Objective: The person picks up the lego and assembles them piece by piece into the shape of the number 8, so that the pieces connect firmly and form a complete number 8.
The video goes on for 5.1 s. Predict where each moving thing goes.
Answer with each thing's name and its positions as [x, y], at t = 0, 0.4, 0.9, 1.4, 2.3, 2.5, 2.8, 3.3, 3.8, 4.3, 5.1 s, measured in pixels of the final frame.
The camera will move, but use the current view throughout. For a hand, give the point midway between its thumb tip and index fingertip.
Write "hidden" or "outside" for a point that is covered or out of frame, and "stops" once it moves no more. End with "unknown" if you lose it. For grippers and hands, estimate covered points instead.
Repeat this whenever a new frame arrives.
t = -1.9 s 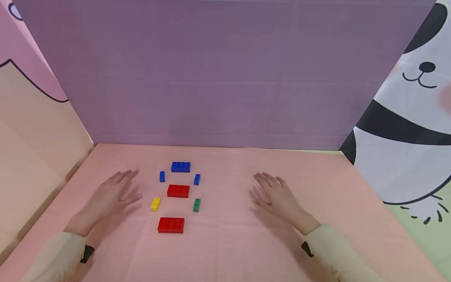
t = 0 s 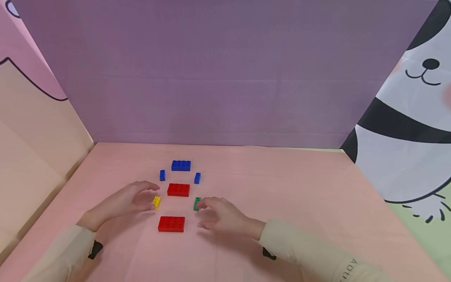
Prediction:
small yellow lego brick: [156, 202] [156, 202] [156, 202] [156, 202] [156, 203] [156, 203] [155, 201] [157, 204] [159, 213] [160, 219] [161, 220]
left hand: [168, 197] [169, 199] [169, 201] [170, 201] [168, 203] [168, 203] [168, 201] [169, 204] [171, 213] [172, 217] [174, 219]
right hand: [207, 214] [200, 220] [193, 222] stops

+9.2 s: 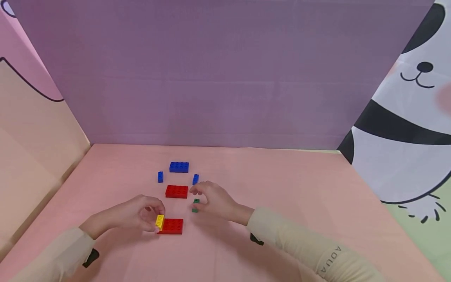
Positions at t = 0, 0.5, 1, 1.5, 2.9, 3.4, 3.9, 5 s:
small green lego brick: [196, 205] [196, 205] [196, 205] [196, 206] [183, 219] [180, 222] [179, 221] [181, 224]
right hand: [201, 198] [204, 201] [204, 205] [204, 205] [191, 217] [189, 221] stops

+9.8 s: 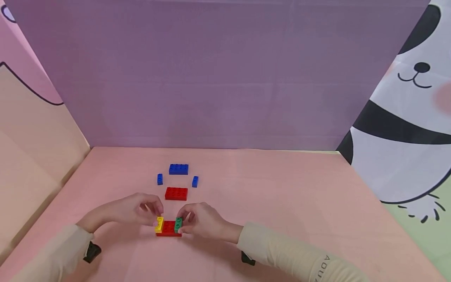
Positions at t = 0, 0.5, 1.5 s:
left hand: [171, 215] [174, 196] [182, 189]

